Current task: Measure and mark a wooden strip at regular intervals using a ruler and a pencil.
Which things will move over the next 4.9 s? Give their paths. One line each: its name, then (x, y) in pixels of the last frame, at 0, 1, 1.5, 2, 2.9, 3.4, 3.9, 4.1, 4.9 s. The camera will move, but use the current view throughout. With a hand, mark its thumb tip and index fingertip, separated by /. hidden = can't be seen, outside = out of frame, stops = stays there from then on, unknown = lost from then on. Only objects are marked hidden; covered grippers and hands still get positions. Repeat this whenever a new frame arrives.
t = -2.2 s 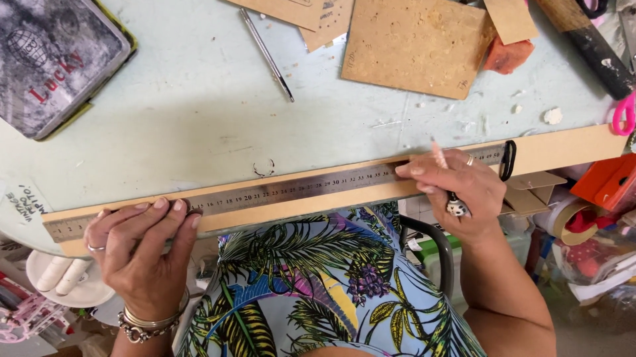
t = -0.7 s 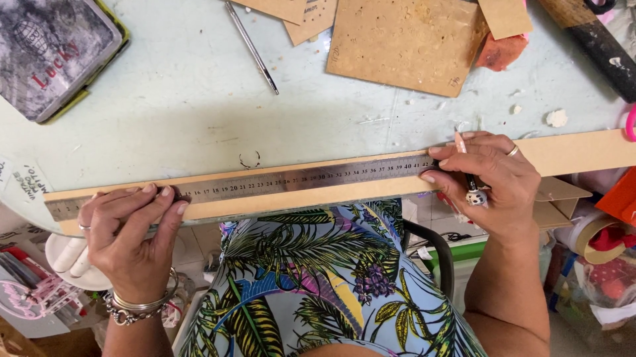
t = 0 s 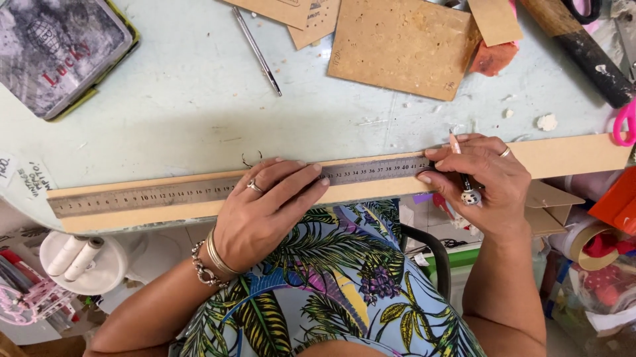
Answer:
pencil with grey topper: (462, 169) (461, 166) (466, 170) (415, 154) (419, 156) (421, 157) (581, 184) (597, 192) (506, 166)
right hand: (420, 173)/(438, 168) (419, 173)/(438, 168) (442, 181)/(441, 159) (407, 151)/(414, 151) (410, 153)/(416, 153) (415, 155)/(423, 152) (561, 173)/(571, 165) (575, 171)/(587, 167) (479, 159)/(485, 156)

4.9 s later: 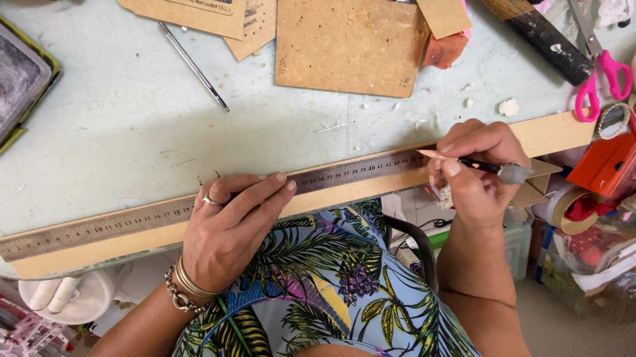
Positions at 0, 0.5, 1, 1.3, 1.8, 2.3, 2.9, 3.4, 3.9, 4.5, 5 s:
pencil with grey topper: (471, 164) (477, 150) (475, 152) (473, 154) (469, 153) (435, 158) (434, 157) (433, 158) (433, 158) (464, 150) (512, 152)
right hand: (444, 158)/(450, 154) (458, 145)/(464, 142) (442, 144)/(462, 144) (448, 143)/(463, 143) (447, 148)/(451, 148) (415, 158)/(419, 152) (413, 160)/(416, 153) (413, 160)/(416, 152) (411, 160)/(417, 153) (444, 148)/(444, 141) (513, 164)/(499, 148)

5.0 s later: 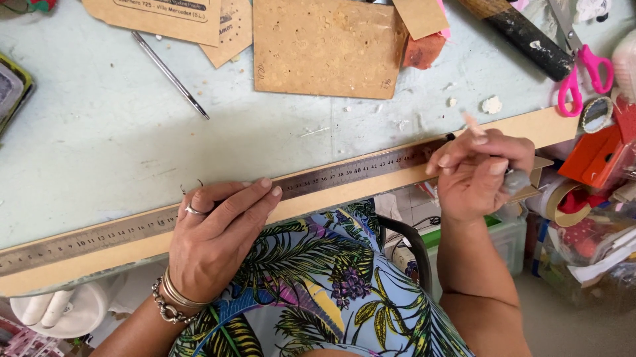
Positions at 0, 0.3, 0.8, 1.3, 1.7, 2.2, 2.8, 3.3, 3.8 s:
steel ruler: (243, 198) (244, 199) (245, 199) (244, 199) (250, 196) (260, 190) (337, 175) (328, 181) (352, 180)
pencil with grey topper: (492, 151) (468, 160) (454, 158) (523, 152) (444, 155) (475, 156) (526, 145) (434, 167) (380, 182)
left hand: (264, 204)/(277, 193) (267, 204)/(279, 193) (269, 205)/(279, 192) (269, 201)/(280, 192) (271, 201)/(282, 191) (255, 194)/(254, 190) (237, 202)/(255, 198) (248, 212)/(237, 194) (290, 217)/(262, 176)
right hand: (493, 163)/(480, 147) (419, 170)/(426, 162) (397, 175)/(422, 163) (440, 172)/(487, 157) (393, 179)/(425, 179) (425, 160)/(451, 174) (459, 157)/(474, 154) (386, 178)/(409, 180) (343, 191)/(360, 197)

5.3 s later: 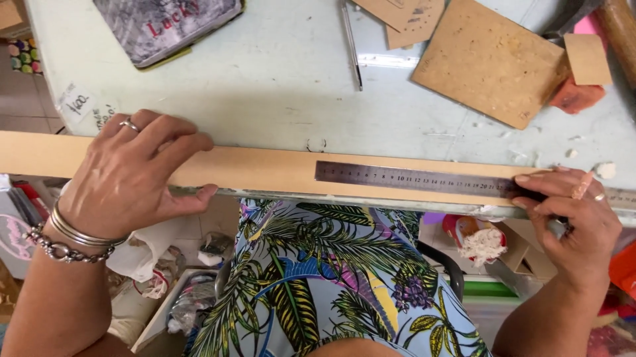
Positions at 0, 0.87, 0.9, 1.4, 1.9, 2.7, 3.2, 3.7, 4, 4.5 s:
steel ruler: (532, 190) (521, 185) (521, 185) (531, 188) (549, 177) (517, 183) (523, 185) (521, 182) stops
long wooden strip: (243, 169) (264, 180) (264, 180) (265, 179) (253, 178) (273, 188) (265, 187) stops
pencil with grey topper: (572, 201) (566, 198) (567, 198) (582, 194) outside hidden hidden hidden hidden hidden
left hand: (219, 185)/(207, 142) (303, 189)/(317, 180) (303, 188)/(317, 181) (318, 194)/(333, 185) (343, 195)/(349, 189) (312, 199)/(324, 190) (300, 193)/(316, 185) (305, 194)/(316, 182) (301, 192)/(314, 179) (301, 191)/(316, 181)
right hand: (516, 197)/(533, 214) (514, 190)/(531, 211) (514, 192)/(534, 211) (525, 193)/(535, 207) outside unknown

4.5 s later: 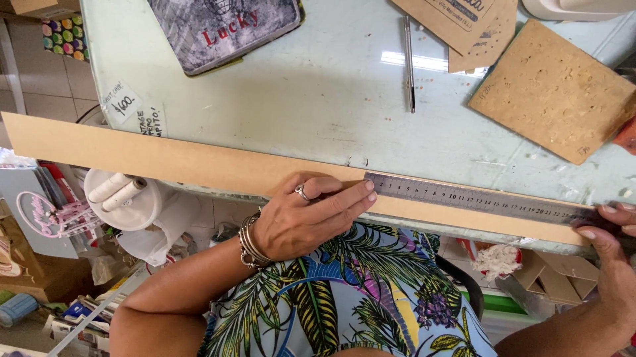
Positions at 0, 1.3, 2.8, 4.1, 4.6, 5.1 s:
steel ruler: (596, 217) (608, 216) outside outside outside outside
pencil with grey topper: hidden hidden (544, 206) outside outside outside
left hand: (351, 201)/(372, 195) (370, 202)/(386, 195) (384, 203)/(403, 193) (390, 201)/(409, 195) (393, 201)/(416, 198) (391, 199)/(416, 198)
right hand: (588, 221)/(612, 223) (589, 222)/(634, 228) (522, 201)/(532, 202) outside (580, 226)/(616, 223) (576, 220)/(607, 218)

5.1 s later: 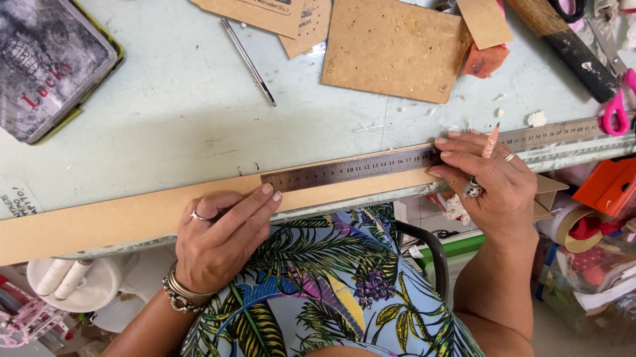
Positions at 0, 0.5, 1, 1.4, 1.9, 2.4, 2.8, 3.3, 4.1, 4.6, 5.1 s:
steel ruler: (470, 149) (470, 149) (471, 155) (471, 162) (451, 162) (455, 161) (435, 169) (439, 170) (443, 171) stops
long wooden strip: (205, 205) (205, 205) (202, 204) (170, 204) (105, 213) (94, 213) (98, 214) stops
pencil with grey topper: (485, 160) (482, 161) (481, 165) (480, 167) (466, 168) (462, 170) (462, 174) (463, 175) (465, 173) stops
left hand: (260, 204)/(278, 195) (261, 204)/(277, 195) (253, 217)/(241, 189) (213, 223)/(201, 187) (122, 234)/(118, 209) (213, 221)/(214, 209) (230, 222)/(221, 203) (234, 218)/(229, 200) (238, 216)/(229, 197) (234, 216)/(229, 196) (241, 216)/(233, 196)
right hand: (429, 165)/(445, 156) (428, 167)/(443, 159) (432, 170)/(442, 172) (431, 173)/(442, 178) (415, 176)/(428, 178) (408, 175)/(426, 176) stops

